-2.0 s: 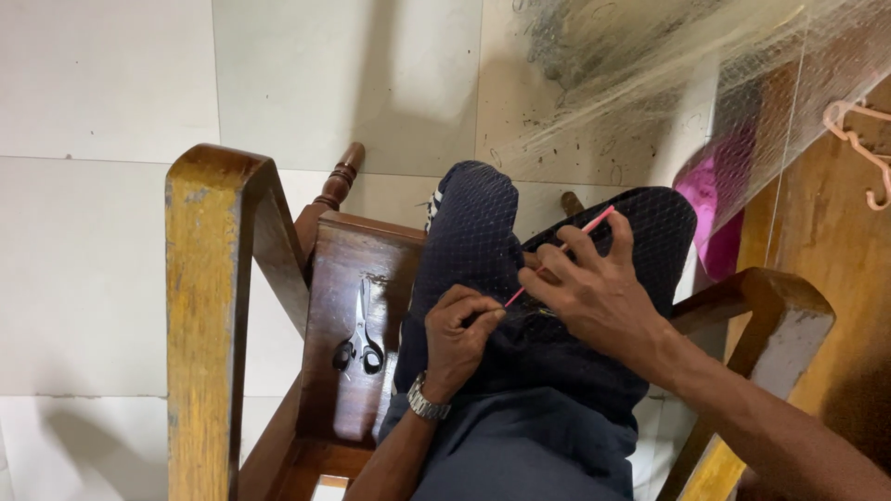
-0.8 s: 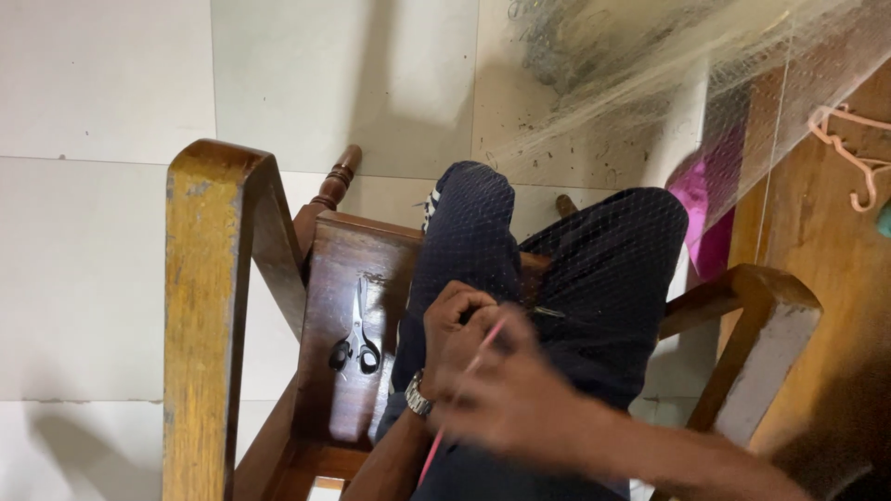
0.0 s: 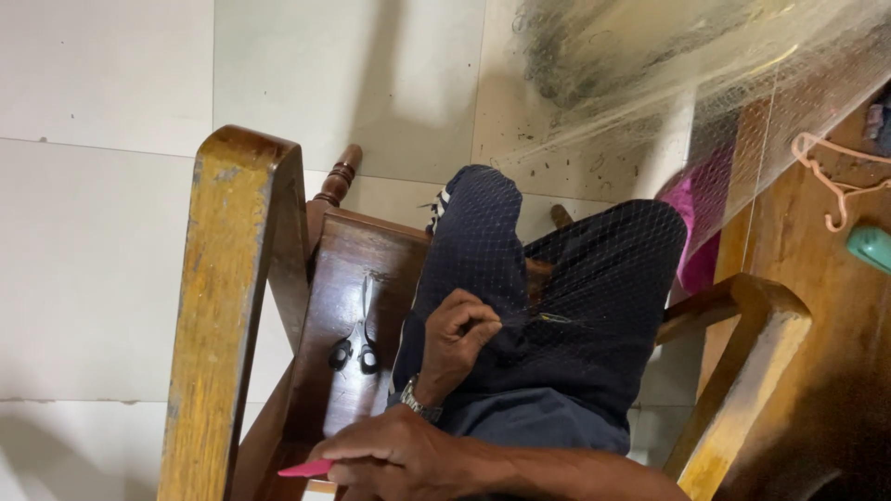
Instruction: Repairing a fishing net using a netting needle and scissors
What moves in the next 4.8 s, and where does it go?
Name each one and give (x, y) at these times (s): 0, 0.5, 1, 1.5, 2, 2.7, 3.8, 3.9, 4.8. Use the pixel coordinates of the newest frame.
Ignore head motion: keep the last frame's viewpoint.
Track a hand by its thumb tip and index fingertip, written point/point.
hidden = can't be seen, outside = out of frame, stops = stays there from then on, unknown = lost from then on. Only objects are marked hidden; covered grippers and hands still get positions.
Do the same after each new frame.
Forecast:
pink netting needle: (323, 465) (321, 479) (546, 297) (531, 302) (487, 296) hidden (697, 275) (722, 272) hidden
translucent fishing net: (633, 122) (635, 122) (635, 115) (639, 114) (650, 116) (658, 122) (660, 129) (663, 126) (672, 129)
left hand: (499, 320)/(496, 321) (499, 313)/(499, 320) (497, 304)/(502, 308) (489, 299)/(501, 309) (493, 308)/(499, 309) (495, 308)/(506, 315) (491, 357)/(504, 357) (496, 342)/(507, 341) (499, 376)/(500, 378)
right hand: (329, 475)/(309, 470) (337, 499)/(330, 470) (571, 296)/(559, 296) (543, 301)/(537, 291) (495, 296)/(492, 291) outside (689, 293)/(681, 277) (707, 288)/(708, 276) outside

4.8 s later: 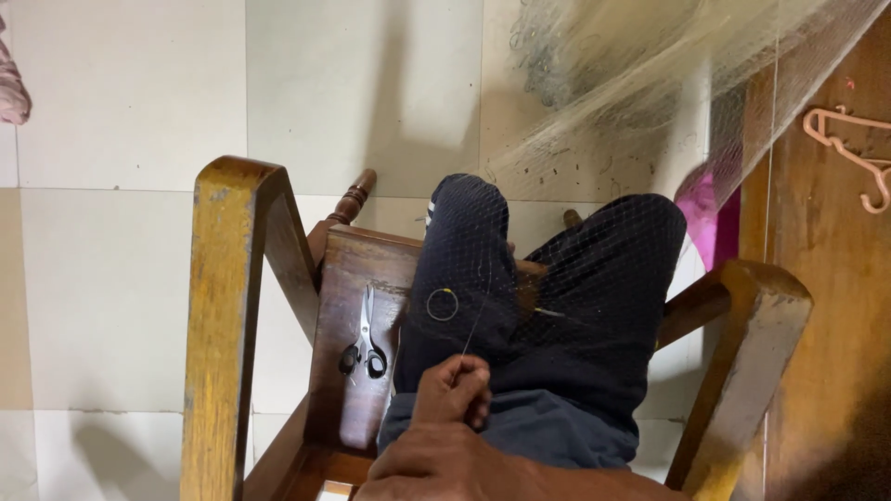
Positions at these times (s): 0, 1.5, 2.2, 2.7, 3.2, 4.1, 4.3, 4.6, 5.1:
pink netting needle: hidden (482, 408) (394, 462) (329, 455) (268, 448) (289, 434) (349, 444) (530, 308) (515, 309)
translucent fishing net: (638, 118) (635, 114) (630, 121) (604, 117) (593, 117) (586, 114) (583, 116) (572, 109) (561, 110)
left hand: (485, 371)/(487, 373) (472, 304)/(473, 301) (479, 300)/(497, 294) (474, 305)/(483, 312) (503, 332)/(495, 315) (476, 315)/(475, 323) (482, 315)/(471, 319) (475, 307)/(467, 315) (476, 309)/(467, 317)
right hand: (385, 495)/(367, 487) (485, 400)/(484, 400) (401, 462)/(380, 434) (318, 471)/(308, 462) (297, 442)/(289, 429) (312, 457)/(320, 428) (367, 431)/(400, 444) (554, 316)/(548, 312) (540, 315)/(544, 316)

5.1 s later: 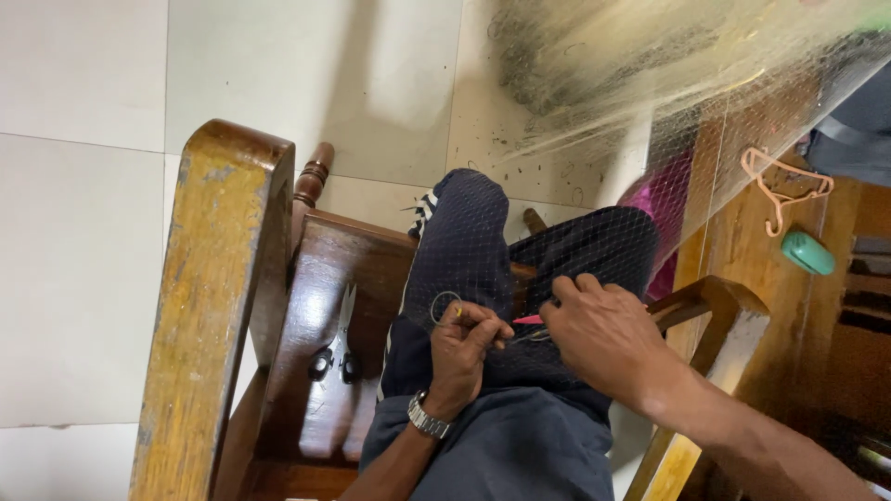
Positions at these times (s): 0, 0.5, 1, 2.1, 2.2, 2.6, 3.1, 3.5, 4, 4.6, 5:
pink netting needle: (535, 320) (531, 320) (528, 316) (524, 315) (533, 321) (496, 324) (353, 428) (333, 390) (327, 393) (298, 417) (299, 434)
translucent fishing net: (606, 125) (602, 125) (601, 126) (595, 125) (602, 127) (624, 133) (647, 139) (633, 143) (634, 142) (649, 146) (646, 145)
left hand: (496, 319)/(486, 327) (499, 320)/(491, 328) (499, 321)/(491, 328) (494, 322)/(483, 327) (493, 322)/(485, 325) (498, 331)/(489, 327) (495, 339)/(490, 334) (506, 347)/(480, 346) (509, 347)/(482, 346) (507, 347)/(477, 353) (505, 344)/(479, 357)
right hand: (562, 327)/(565, 328) (556, 321)/(560, 325) (547, 315)/(552, 323) (544, 331)/(537, 317) (551, 328)/(542, 317) (510, 333)/(508, 317) (386, 405)/(363, 413) (353, 375)/(346, 383) (349, 386)/(337, 389) (333, 407)/(316, 420) (323, 424)/(307, 426)

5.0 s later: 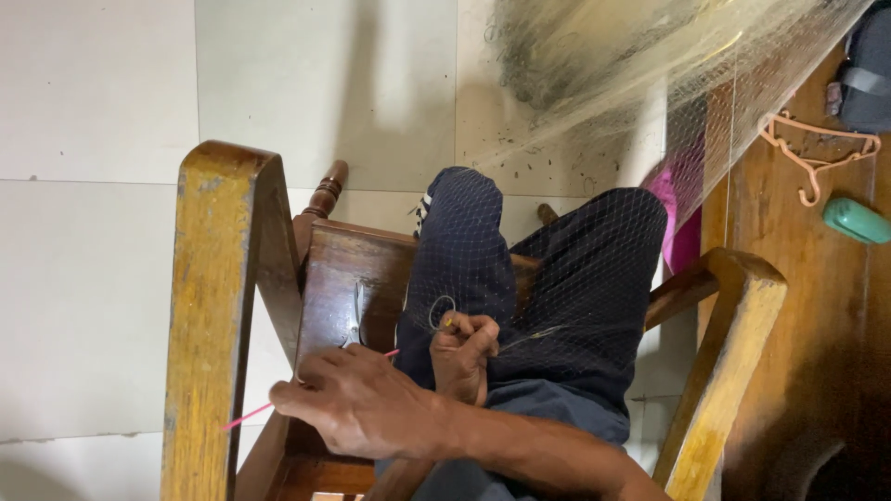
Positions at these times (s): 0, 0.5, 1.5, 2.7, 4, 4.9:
pink netting needle: (276, 404) (531, 278) (515, 326) hidden (539, 319) (474, 323)
left hand: (494, 328)/(469, 342) (498, 333)/(470, 338) (501, 331)/(475, 336) (492, 343)/(469, 342) (493, 327)/(477, 330) (479, 328)/(476, 325)
right hand: (299, 396)/(282, 396) (552, 291)/(543, 275) (538, 336)/(529, 320) (408, 453)/(398, 434) (576, 314)/(547, 309) (484, 313)/(474, 318)

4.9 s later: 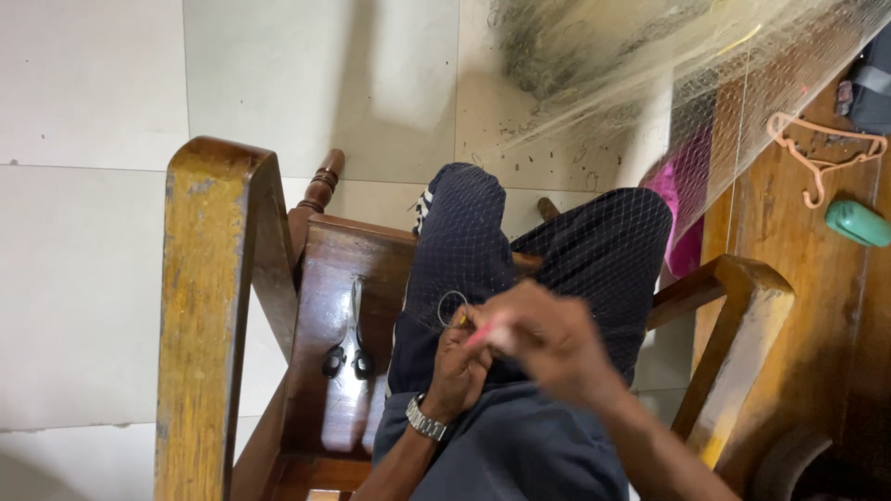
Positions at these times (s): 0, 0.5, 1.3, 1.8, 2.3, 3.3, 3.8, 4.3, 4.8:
pink netting needle: (482, 334) (621, 170) (519, 320) (471, 340) (363, 446) (285, 411) (284, 409) (286, 423) (520, 326)
left hand: (484, 333)/(480, 330) (476, 323)/(481, 333) (468, 322)/(478, 337) (479, 322)/(486, 330) (471, 349)/(475, 334) (481, 343)/(465, 339) (482, 333)/(463, 346) (480, 334)/(459, 342) (487, 337)/(466, 338)
right hand: (492, 324)/(483, 329) (617, 164)/(618, 168) (533, 309)/(532, 311) (493, 340)/(482, 330) (381, 419)/(373, 428) (305, 384)/(290, 397) (301, 386)/(290, 400) (299, 402)/(293, 410) (554, 333)/(536, 316)

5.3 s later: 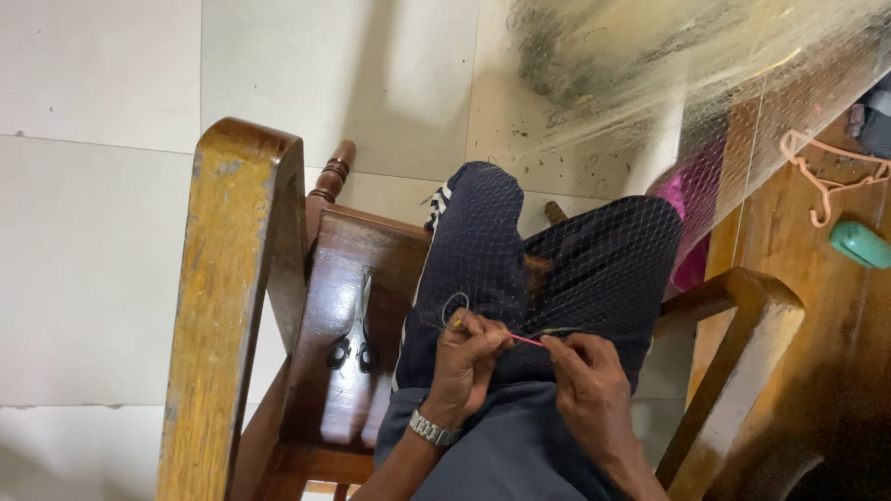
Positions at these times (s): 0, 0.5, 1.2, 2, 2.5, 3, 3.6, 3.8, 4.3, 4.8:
pink netting needle: (533, 342) (495, 319) (404, 361) (353, 500) (542, 335) (508, 341) (315, 419) (501, 169) (337, 418) (368, 426)
left hand: (500, 334)/(477, 343) (505, 333)/(483, 335) (499, 330)/(501, 323) (496, 348)/(479, 340) (494, 332)/(492, 339) (499, 330)/(494, 336) (478, 329)/(486, 324) (484, 328)/(488, 331) (504, 344)/(495, 333) (482, 328)/(491, 338)
right hand: (558, 355)/(545, 338) (511, 336)/(510, 309) (439, 360)/(423, 373) outside/(375, 483) (583, 331)/(552, 326) (533, 332)/(521, 330) (392, 383)/(373, 387) (498, 162)/(487, 188) (312, 431)/(316, 433) (355, 441)/(353, 432)

